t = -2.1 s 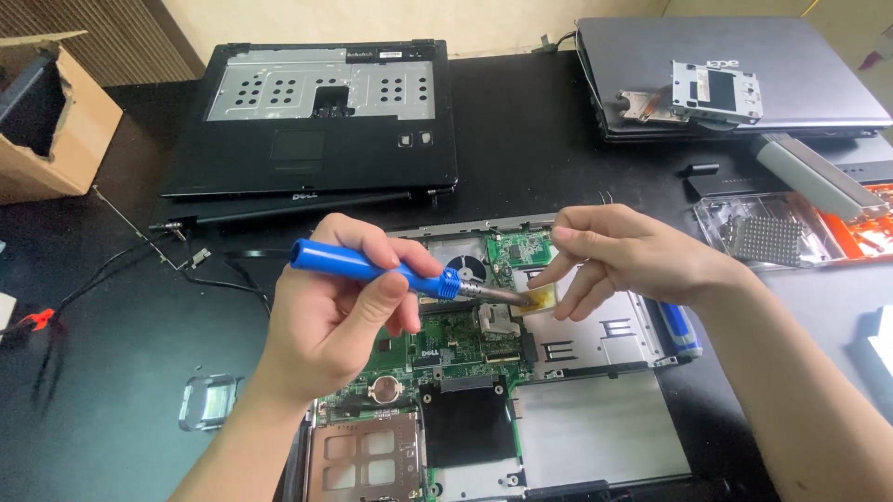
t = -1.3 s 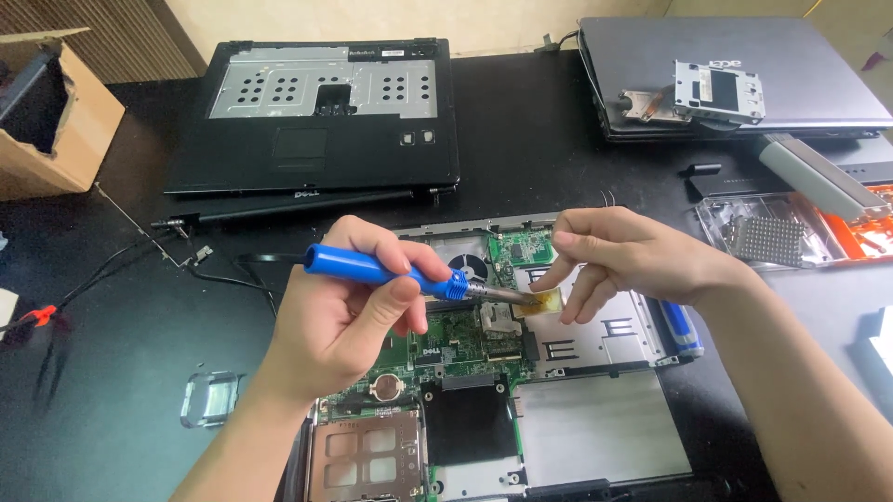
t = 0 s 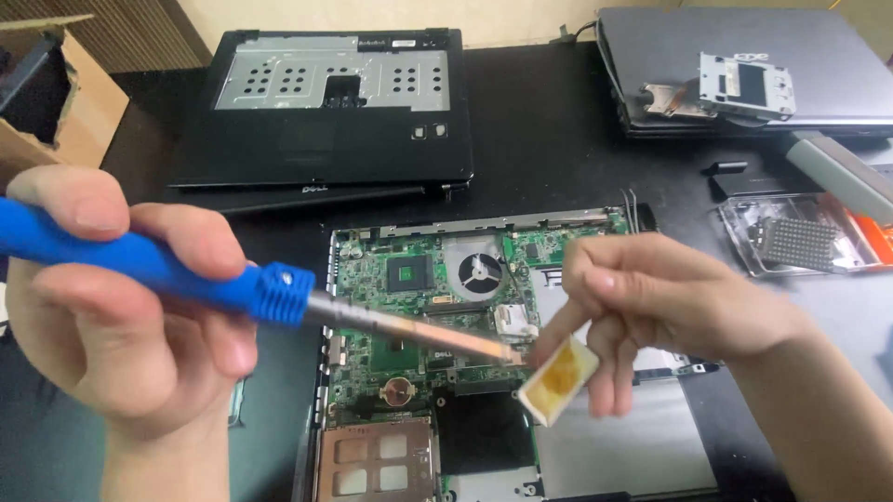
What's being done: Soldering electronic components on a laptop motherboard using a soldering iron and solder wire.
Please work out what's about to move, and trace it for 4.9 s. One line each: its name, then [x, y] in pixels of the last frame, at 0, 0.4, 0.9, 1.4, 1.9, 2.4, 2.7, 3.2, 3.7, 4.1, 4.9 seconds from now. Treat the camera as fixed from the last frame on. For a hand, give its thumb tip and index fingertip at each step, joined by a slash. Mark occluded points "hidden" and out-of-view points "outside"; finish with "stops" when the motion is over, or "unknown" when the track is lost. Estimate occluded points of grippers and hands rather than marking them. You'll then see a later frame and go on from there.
blue soldering iron: [258, 293] [325, 348] [337, 343] [337, 345] [339, 343] [341, 341] [344, 341] [345, 337] [332, 327] [339, 328] [346, 330]
small white flux box: [558, 381] [546, 443] [546, 434] [548, 434] [550, 433] [550, 432] [551, 432] [554, 426] [560, 420] stops
thin solder wire: [565, 289] [528, 359] [525, 355] [526, 354] [529, 353] [529, 352] [531, 352] [532, 347] [537, 337] stops
amber rosin chunk: [561, 374] [550, 433] [550, 424] [552, 424] [554, 423] [555, 422] [556, 422] [558, 417] [563, 412] stops
left hand: [86, 273]/[117, 236] [215, 346]/[223, 288] [250, 338]/[249, 286] [251, 342]/[250, 290] [255, 337]/[255, 288] [262, 336]/[258, 286] [265, 338]/[257, 291] [262, 334]/[257, 286] [246, 317]/[246, 273] [265, 313]/[260, 277] [277, 317]/[276, 281]
right hand: [583, 280]/[611, 310] [555, 341]/[578, 380] [558, 334]/[580, 372] [557, 334]/[581, 367] [563, 333]/[586, 370] [565, 332]/[583, 369] [565, 333]/[585, 370] [565, 327]/[588, 359] [574, 320]/[592, 357] stops

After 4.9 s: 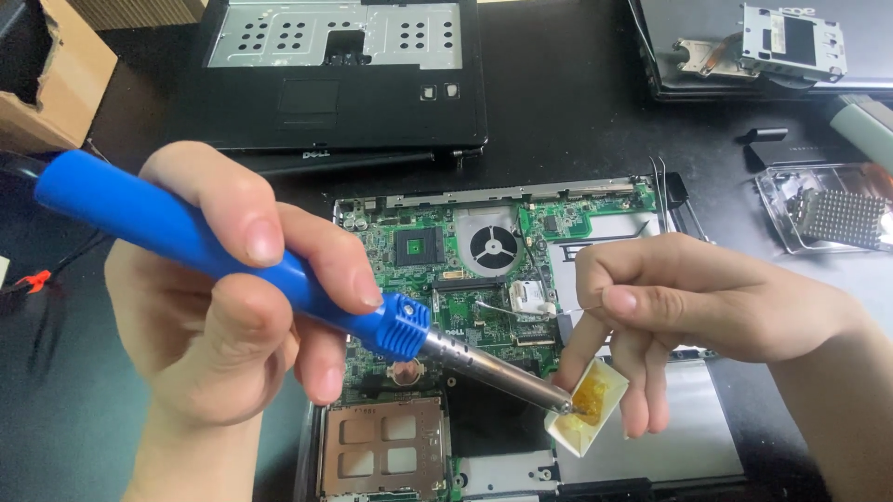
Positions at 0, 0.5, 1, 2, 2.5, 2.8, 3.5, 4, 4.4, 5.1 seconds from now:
blue soldering iron: [349, 308] [335, 298] [350, 297] [344, 294] [360, 294] [358, 295] [359, 299] [362, 299] [344, 294] [367, 298]
left hand: [260, 291]/[265, 248] [235, 283]/[246, 237] [255, 278]/[258, 238] [229, 263]/[243, 229] [260, 261]/[264, 229] [256, 263]/[263, 231] [257, 266]/[268, 233] [262, 267]/[270, 236] [229, 269]/[244, 235] [274, 274]/[276, 239]

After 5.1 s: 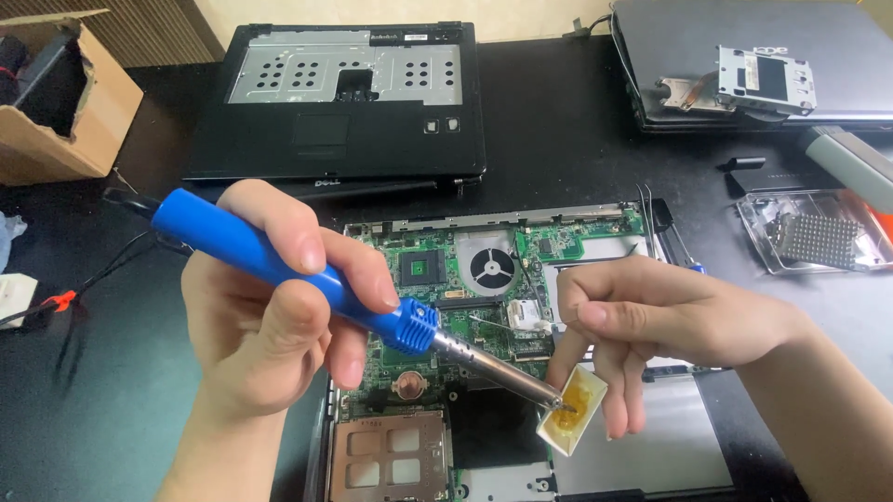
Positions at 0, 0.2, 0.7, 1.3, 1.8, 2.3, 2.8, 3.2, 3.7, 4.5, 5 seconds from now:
blue soldering iron: [382, 310] [383, 311] [376, 307] [384, 310] [371, 308] [379, 315] [383, 318] [389, 318] [349, 289] [507, 365] [521, 363]
small white flux box: [572, 410] [573, 410] [571, 410] [571, 411] [572, 411] [573, 411] [571, 412] [569, 414] [571, 389] [604, 322] [602, 324]
thin solder wire: [551, 326] [551, 326] [550, 327] [551, 327] [551, 327] [550, 327] [548, 329] [548, 330] [553, 297] hidden hidden
amber rosin chunk: [572, 406] [572, 406] [571, 406] [572, 406] [572, 407] [573, 407] [571, 408] [570, 410] [569, 448] stops
left hand: [310, 289]/[306, 260] [308, 291]/[307, 260] [298, 287]/[300, 261] [313, 290]/[311, 260] [290, 289]/[294, 259] [311, 289]/[309, 263] [318, 292]/[323, 266] [331, 288]/[331, 271] [236, 240]/[263, 225] [477, 347]/[471, 329] [515, 363]/[508, 357]
right hand: [579, 312]/[598, 342] [579, 310]/[599, 344] [578, 309]/[599, 342] [579, 312]/[598, 342] [580, 311]/[601, 342] [580, 310]/[603, 344] [575, 311]/[599, 342] [574, 312]/[598, 341] [583, 287]/[602, 317] [601, 242]/[620, 263] [596, 247]/[622, 269]

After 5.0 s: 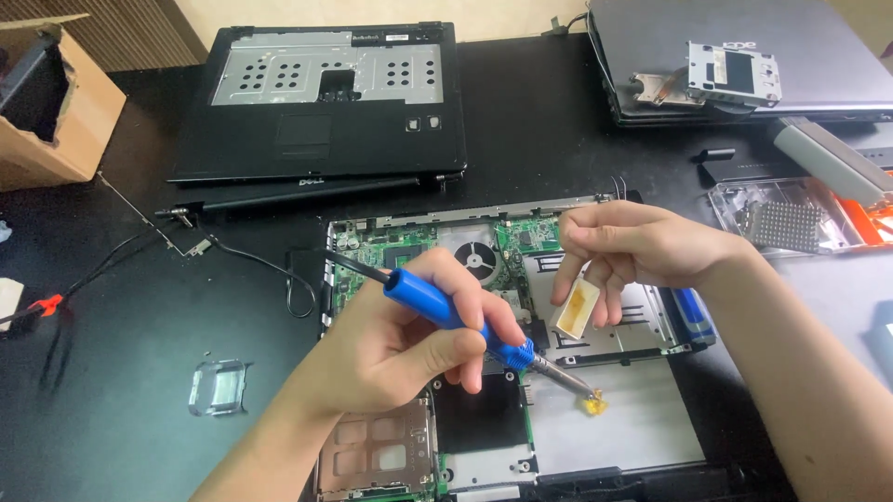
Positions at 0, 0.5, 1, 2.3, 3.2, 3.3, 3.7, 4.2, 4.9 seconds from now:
blue soldering iron: [488, 339] [485, 339] [486, 339] [431, 272] [432, 278] stops
small white flux box: [576, 308] [575, 310] [575, 310] [579, 326] [577, 331] stops
amber rosin chunk: [594, 404] [592, 405] [591, 408] [577, 331] [576, 335] [576, 336] [575, 337] [574, 340] [570, 342]
left hand: [482, 338]/[478, 334] [481, 338]/[477, 330] [481, 340]/[477, 332] [379, 259]/[372, 247] [388, 262]/[380, 252] [387, 262]/[379, 252] [390, 263]/[382, 253] [391, 266]/[387, 255] [399, 266]/[394, 254]
right hand: [569, 234]/[594, 255] [566, 237]/[590, 258] [565, 238]/[588, 259] [561, 254]/[589, 272] [558, 257]/[585, 276] [558, 257]/[585, 276] [559, 256]/[587, 275] [559, 256]/[585, 275] [552, 256]/[577, 274]

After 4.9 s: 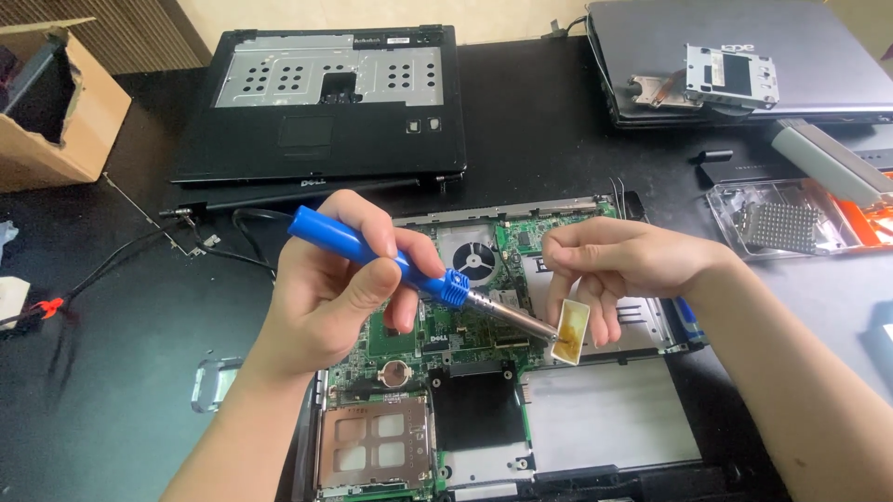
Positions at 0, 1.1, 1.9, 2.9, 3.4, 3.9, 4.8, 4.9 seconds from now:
blue soldering iron: [435, 282] [444, 286] [442, 284] [432, 280] [399, 269] [399, 268] [329, 277] [326, 277]
small white flux box: [571, 332] [564, 324] [563, 323] [560, 326] [561, 322] [560, 319] [579, 386] [580, 379]
thin solder wire: hidden hidden hidden hidden [536, 238] [537, 238] [524, 270] [531, 265]
amber rosin chunk: [568, 342] [561, 331] [560, 331] [559, 328] [559, 326] [559, 323] [587, 370] [588, 365]
left hand: [398, 265]/[394, 253] [413, 277]/[409, 269] [414, 274]/[410, 266] [400, 266]/[393, 257] [349, 254]/[340, 242] [346, 253]/[336, 240] [226, 259]/[226, 240] [220, 257]/[221, 239]
right hand: [550, 257]/[575, 275] [544, 262]/[561, 288] [543, 263]/[566, 284] [550, 252]/[574, 271] [554, 237]/[578, 261] [556, 235]/[576, 259] [564, 275]/[585, 291] [568, 273]/[586, 289]

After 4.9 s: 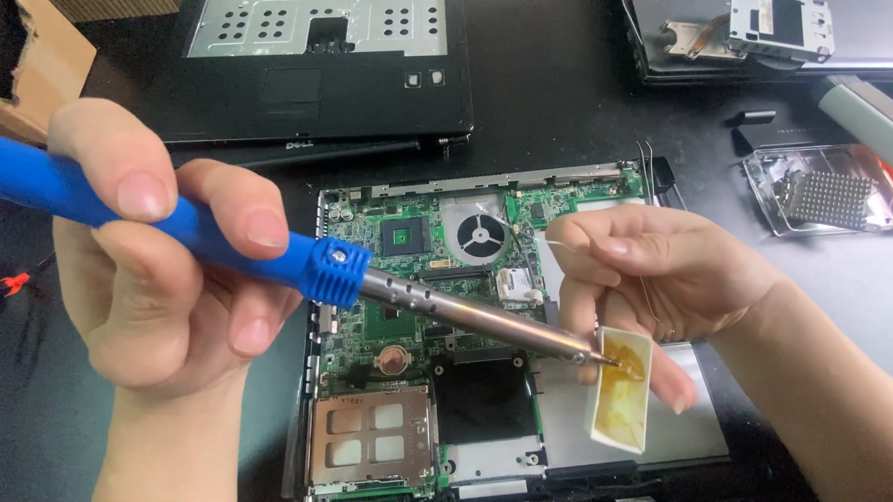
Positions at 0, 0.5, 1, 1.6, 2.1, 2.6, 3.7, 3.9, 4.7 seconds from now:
blue soldering iron: [301, 262] [276, 249] [242, 206] [285, 197] [247, 227] [295, 233] [343, 244] stops
small white flux box: [621, 389] [597, 322] [617, 277] hidden hidden hidden [638, 246] stops
thin solder wire: [555, 244] [551, 208] [583, 213] [552, 261] [518, 313] [513, 330] stops
amber rosin chunk: [624, 365] [599, 308] [619, 269] hidden hidden hidden hidden hidden hidden
left hand: [150, 237]/[155, 212] [93, 204]/[113, 195] [92, 131]/[129, 141] [159, 121]/[186, 125] [126, 161]/[159, 158] [202, 174]/[225, 184] [277, 194]/[288, 207] stops
right hand: [602, 255]/[622, 274] [587, 217]/[615, 244] [601, 215]/[620, 238] [548, 288]/[560, 303] [559, 311]/[602, 307] [548, 316]/[592, 326] [534, 328]/[592, 319] stops

